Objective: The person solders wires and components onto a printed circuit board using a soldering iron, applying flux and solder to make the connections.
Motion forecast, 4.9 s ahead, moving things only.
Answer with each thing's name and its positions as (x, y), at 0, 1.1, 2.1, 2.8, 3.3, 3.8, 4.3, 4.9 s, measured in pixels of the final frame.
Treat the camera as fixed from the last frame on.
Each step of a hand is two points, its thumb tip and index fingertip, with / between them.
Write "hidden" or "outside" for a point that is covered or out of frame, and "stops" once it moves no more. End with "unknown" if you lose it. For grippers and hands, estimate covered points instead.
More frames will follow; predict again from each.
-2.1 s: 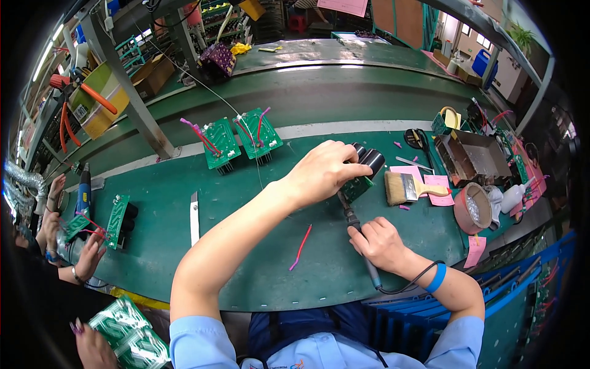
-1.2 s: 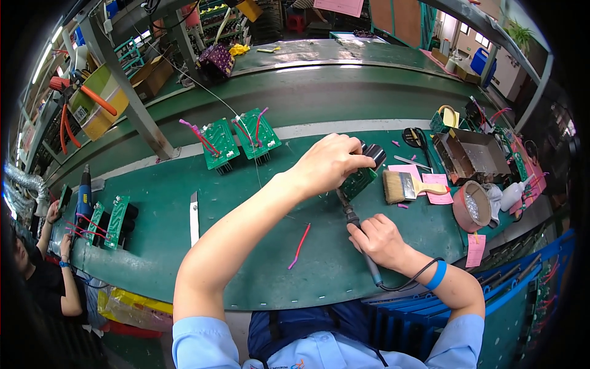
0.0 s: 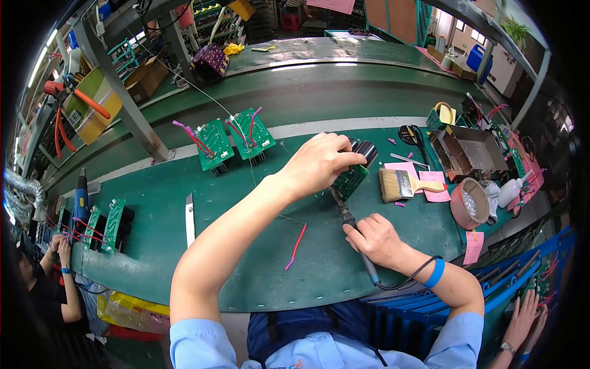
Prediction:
left hand: (340, 169)/(362, 160) (350, 163)/(369, 154) (339, 164)/(358, 156) (348, 169)/(367, 164) (342, 174)/(365, 169) (339, 178)/(362, 172) (340, 175)/(365, 169) (353, 167)/(375, 162)

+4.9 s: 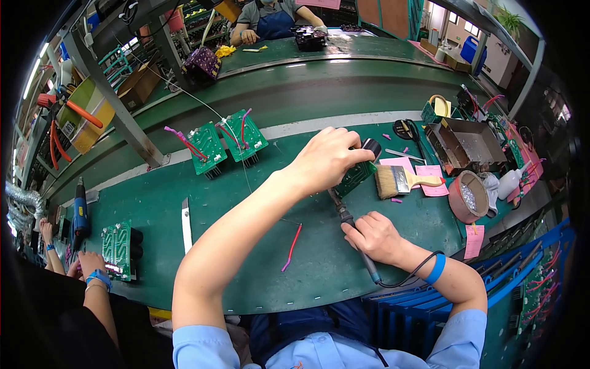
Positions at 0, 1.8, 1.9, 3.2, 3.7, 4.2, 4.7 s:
green circuit board with capacitors and one red wire: (356, 169) (337, 167) (334, 168) (361, 108) stops
soldering iron: (355, 234) (426, 252) (438, 245) (485, 169) stops
silver solder wire: (234, 136) (234, 136) (234, 136) (234, 136) (234, 136) (234, 136) (258, 151)
loose red wire with purple ends: (292, 247) (292, 247) (292, 247) (292, 247) (292, 247) (292, 247) (302, 256)
left hand: (346, 164)/(369, 159) (332, 156)/(347, 147) (331, 157)/(345, 146) (362, 98)/(365, 83) (354, 97)/(356, 75) (251, 183)/(245, 175) (269, 178)/(270, 183)
right hand: (355, 235)/(348, 227) (411, 254)/(415, 244) (423, 242)/(430, 233) (497, 170)/(488, 171) (488, 172)/(479, 174) (461, 173)/(458, 180) (336, 224)/(334, 217)

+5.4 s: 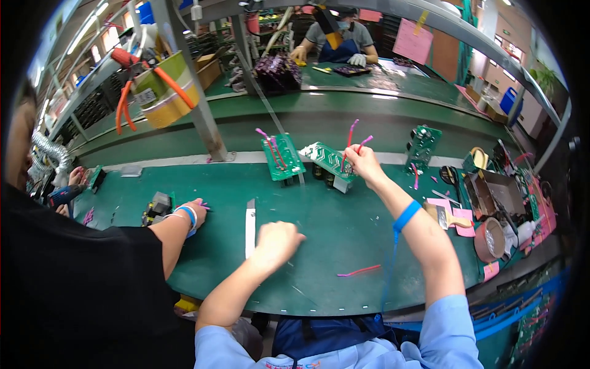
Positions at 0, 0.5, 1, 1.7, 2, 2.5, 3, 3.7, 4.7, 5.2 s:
green circuit board with capacitors and two red wires: (329, 165) (370, 214) (370, 231) (375, 221) (377, 221) (373, 242) (372, 262) (364, 251) (355, 229) (356, 227)
left hand: (307, 240)/(295, 238) (355, 186)/(350, 187) (348, 228)/(347, 200) (362, 221)/(355, 195) (369, 225)/(357, 193) (361, 283)/(346, 229) (357, 312)/(344, 268) (334, 254)/(331, 239) (324, 221)/(323, 216) (314, 219)/(301, 209)
right hand: (343, 151)/(341, 160) (395, 235)/(387, 231) (394, 271)/(394, 266) (404, 244)/(400, 242) (407, 234)/(401, 236) (402, 227)/(398, 230) (399, 237)/(394, 239) (391, 233)/(387, 233) (457, 210)/(457, 209) (450, 191)/(449, 188)

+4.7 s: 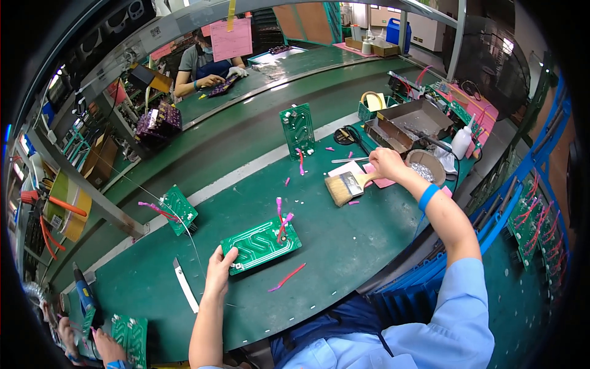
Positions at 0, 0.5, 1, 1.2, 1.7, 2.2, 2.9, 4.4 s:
green circuit board with capacitors and two red wires: (261, 246) (254, 247) (254, 247) (254, 247) (254, 247) (264, 244) (233, 215) (241, 213)
white utility knife: (185, 285) (185, 285) (178, 300) (226, 290) (344, 187) (315, 194) (299, 229) (286, 231)
left hand: (236, 250)/(236, 244) (224, 254)/(214, 249) (183, 296)/(181, 298) (226, 291)/(232, 291) (215, 250)/(218, 251) (246, 241)/(239, 223) (233, 207)/(234, 193) (246, 202)/(245, 188)
right hand: (372, 163)/(372, 163) (353, 152)/(350, 149) (328, 251)/(323, 249) (320, 298)/(298, 279) (347, 199)/(336, 194) (311, 188)/(306, 180) (282, 230)/(280, 226) (273, 231)/(269, 225)

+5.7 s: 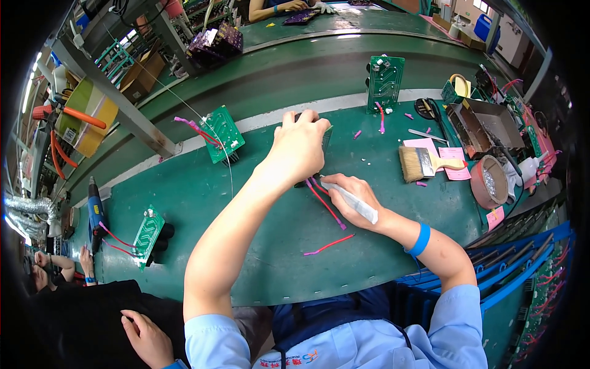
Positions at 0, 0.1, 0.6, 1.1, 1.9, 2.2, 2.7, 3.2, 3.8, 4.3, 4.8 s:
green circuit board with capacitors and two red wires: (312, 154) (311, 154) (311, 152) (311, 152) (314, 151) (315, 151) (308, 149) (307, 149) (310, 148) (278, 158) (279, 159)
white utility knife: (349, 199) (349, 199) (353, 196) (341, 212) (342, 218) (344, 223) (379, 189) (380, 179) stops
small purple sleeve piece: hidden hidden hidden hidden hidden hidden hidden hidden hidden (322, 159) (325, 243)
left hand: (311, 150)/(321, 130) (310, 150)/(320, 130) (312, 149)/(322, 128) (311, 146)/(319, 124) (324, 149)/(332, 130) (318, 147)/(331, 127) (312, 142)/(324, 121) (318, 141)/(323, 125) (322, 141)/(327, 123) (275, 154)/(274, 134) (277, 157)/(275, 136)
right hand: (332, 191)/(325, 180) (331, 190)/(326, 182) (332, 190)/(325, 178) (321, 197)/(315, 186) (328, 204)/(320, 194) (332, 207)/(323, 199) (375, 187)/(363, 176) (324, 183)/(323, 186) (320, 178)/(324, 182) (330, 168)/(328, 172) (313, 174)/(316, 174)

